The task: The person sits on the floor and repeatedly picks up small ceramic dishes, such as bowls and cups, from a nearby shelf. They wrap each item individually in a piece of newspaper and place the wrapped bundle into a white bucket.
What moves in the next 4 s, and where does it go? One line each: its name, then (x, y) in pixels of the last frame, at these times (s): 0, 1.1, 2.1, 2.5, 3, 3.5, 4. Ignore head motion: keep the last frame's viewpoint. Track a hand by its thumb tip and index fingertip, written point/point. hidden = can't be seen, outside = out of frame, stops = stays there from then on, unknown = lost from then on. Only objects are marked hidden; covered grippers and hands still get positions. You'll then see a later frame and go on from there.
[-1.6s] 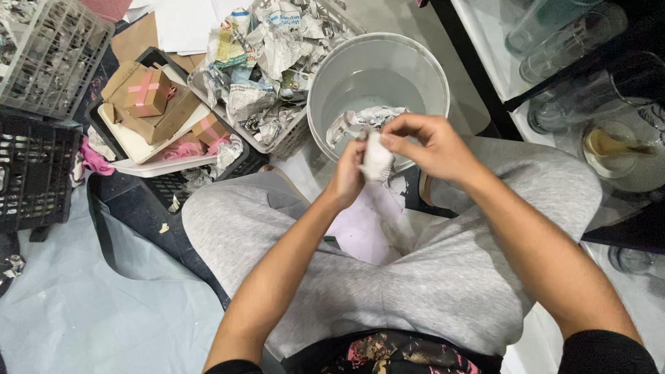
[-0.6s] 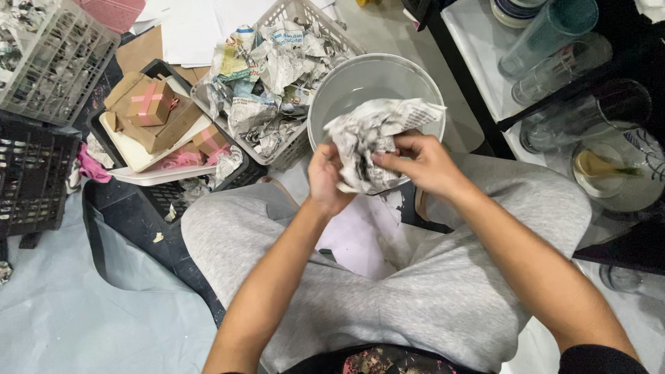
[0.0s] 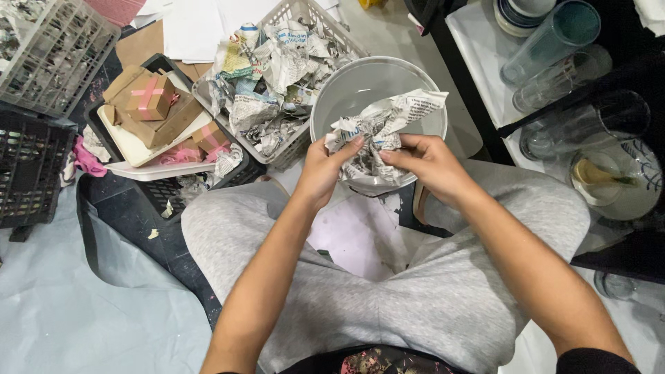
small torn newspaper sheet: (378, 137) (380, 146) (372, 139) (341, 121) (401, 164) (463, 169) (458, 165)
small clear stemmed glass: hidden hidden (416, 155) (466, 125) (561, 190) (597, 236) (637, 238)
left hand: (359, 142)/(361, 135) (364, 152)/(366, 126) (332, 144)/(344, 126) (303, 127)/(319, 111) (374, 172)/(390, 150) (435, 171)/(451, 159) (431, 170)/(444, 156)
right hand: (387, 155)/(378, 144) (395, 148)/(388, 131) (425, 117)/(403, 128) (448, 117)/(427, 111) (540, 191)/(529, 158) (606, 245)/(592, 230) (604, 236)/(583, 223)

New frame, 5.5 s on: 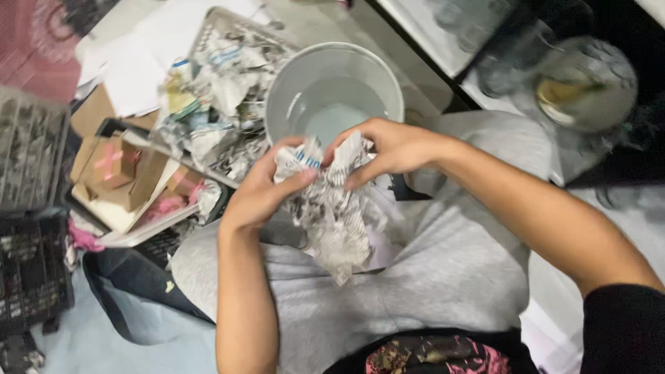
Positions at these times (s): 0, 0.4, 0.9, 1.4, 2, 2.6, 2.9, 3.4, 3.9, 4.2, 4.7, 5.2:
small torn newspaper sheet: (330, 199) (305, 157) (311, 133) (315, 142) (323, 155) (325, 171) (322, 175) (319, 178) (324, 172) (316, 165) (301, 149) (314, 155)
left hand: (309, 174)/(308, 148) (204, 140)/(271, 134) (168, 144)/(247, 118) (268, 150)/(267, 135) (301, 156)/(306, 139) (302, 164)/(306, 154) (305, 174)/(308, 164) (311, 190)/(318, 180) (313, 185)/(326, 168) (306, 175)/(316, 156) (306, 168)/(304, 135) (310, 168)/(284, 121)
right hand: (351, 191)/(325, 165) (329, 140)/(324, 125) (352, 115)/(336, 104) (351, 133)/(336, 118) (330, 151)/(324, 136) (340, 161)/(323, 138) (348, 147)/(328, 147) (353, 151)/(323, 150) (335, 137)/(338, 120) (330, 140)/(328, 109) (308, 179)/(295, 124) (323, 161)/(314, 137)

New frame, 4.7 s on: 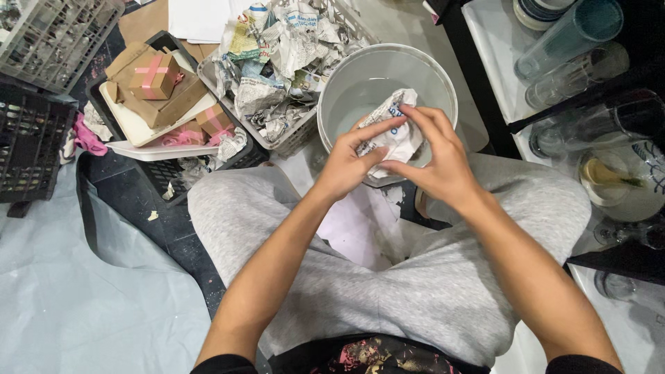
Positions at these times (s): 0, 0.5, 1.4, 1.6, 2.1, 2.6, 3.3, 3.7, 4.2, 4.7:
small torn newspaper sheet: (393, 133) (398, 144) (408, 149) (389, 138) (256, 120) hidden hidden hidden hidden hidden
left hand: (386, 153)/(401, 121) (391, 155)/(388, 100) (393, 150)/(391, 145) (379, 140)/(381, 129) (234, 113)/(239, 96) (235, 114)/(231, 100) (322, 117)/(323, 93) (476, 177)/(508, 151) outside outside
right hand: (387, 165)/(402, 107) (401, 154)/(401, 127) (425, 144)/(411, 127) (400, 148)/(389, 123) (275, 124)/(263, 118) (259, 151)/(257, 136) (333, 127)/(332, 106) (552, 213)/(569, 188) outside outside

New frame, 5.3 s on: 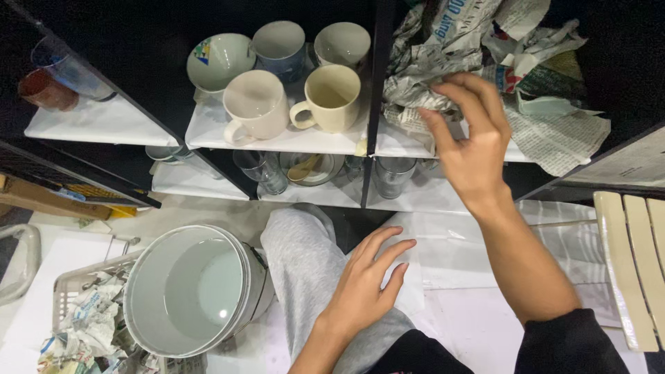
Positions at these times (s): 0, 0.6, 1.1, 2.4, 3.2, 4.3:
large newspaper sheet with blue headlines: (434, 73) (467, 88) (246, 319) outside outside outside
left hand: (405, 269)/(412, 244) (403, 287)/(407, 258) (200, 317)/(236, 278) outside outside outside/(149, 369)
right hand: (423, 109)/(439, 91) (462, 135)/(483, 125) (288, 341)/(265, 333) outside outside outside

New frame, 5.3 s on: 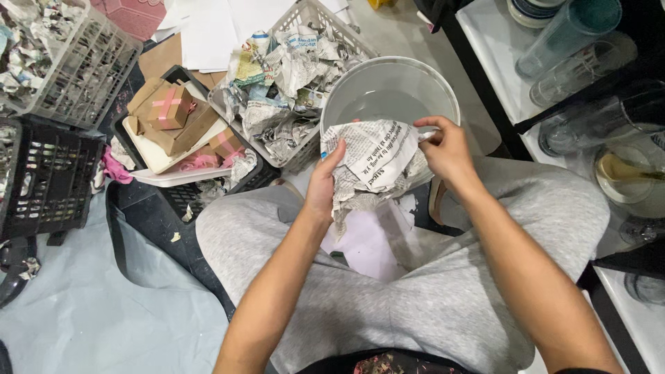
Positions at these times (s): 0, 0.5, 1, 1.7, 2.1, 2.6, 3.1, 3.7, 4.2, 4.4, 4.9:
large newspaper sheet with blue headlines: (374, 166) (379, 161) (376, 162) (371, 205) (392, 202) (388, 179) (398, 163) (403, 174) (397, 173) (391, 182) (407, 177)
small white ceramic bowl: hidden hidden hidden (401, 185) (391, 189) (382, 161) (382, 167) (384, 171) (388, 165) (402, 139) outside
left hand: (342, 140)/(359, 125) (342, 135)/(355, 113) (326, 133)/(350, 115) (363, 193)/(373, 164) (372, 205)/(383, 174) (364, 164)/(374, 153) (324, 143)/(379, 150) (335, 149)/(368, 145) (353, 145)/(381, 147) (350, 141)/(377, 147) (370, 143)/(395, 146)
right hand: (420, 145)/(417, 125) (384, 189)/(379, 162) (364, 214)/(353, 192) (421, 161)/(417, 152) (436, 121)/(438, 112) (429, 119)/(438, 100) (385, 199)/(365, 170) (397, 159)/(399, 129) (415, 155)/(414, 154) (432, 129)/(425, 131) (516, 20)/(503, 23)

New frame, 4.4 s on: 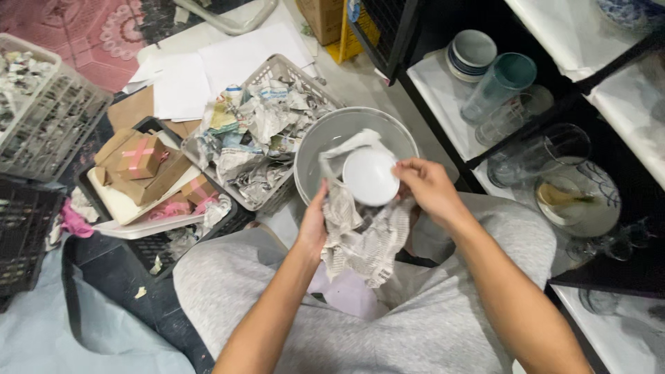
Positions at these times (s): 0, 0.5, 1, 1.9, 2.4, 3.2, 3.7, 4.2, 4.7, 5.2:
large newspaper sheet with blue headlines: (364, 216) (377, 210) (369, 197) (329, 167) (351, 169) (394, 231) (394, 191) (381, 189) (389, 194) (391, 200)
small white ceramic bowl: (370, 177) (456, 58) (472, 47) (468, 52) (468, 52) hidden hidden hidden hidden hidden
left hand: (325, 180)/(349, 184) (343, 181)/(365, 183) (331, 172)/(356, 171) (277, 172)/(297, 158) (259, 181)/(293, 160) (290, 250)/(311, 241) (290, 198)/(299, 189) (278, 201)/(284, 184) (284, 210)/(293, 198) (272, 209)/(297, 203)
right hand: (396, 167)/(390, 170) (455, 78)/(446, 80) (466, 60)/(458, 59) (376, 111)/(374, 101) (383, 166)/(391, 135) (454, 173)/(450, 172) (455, 140)/(456, 125) (469, 144)/(464, 145) stops

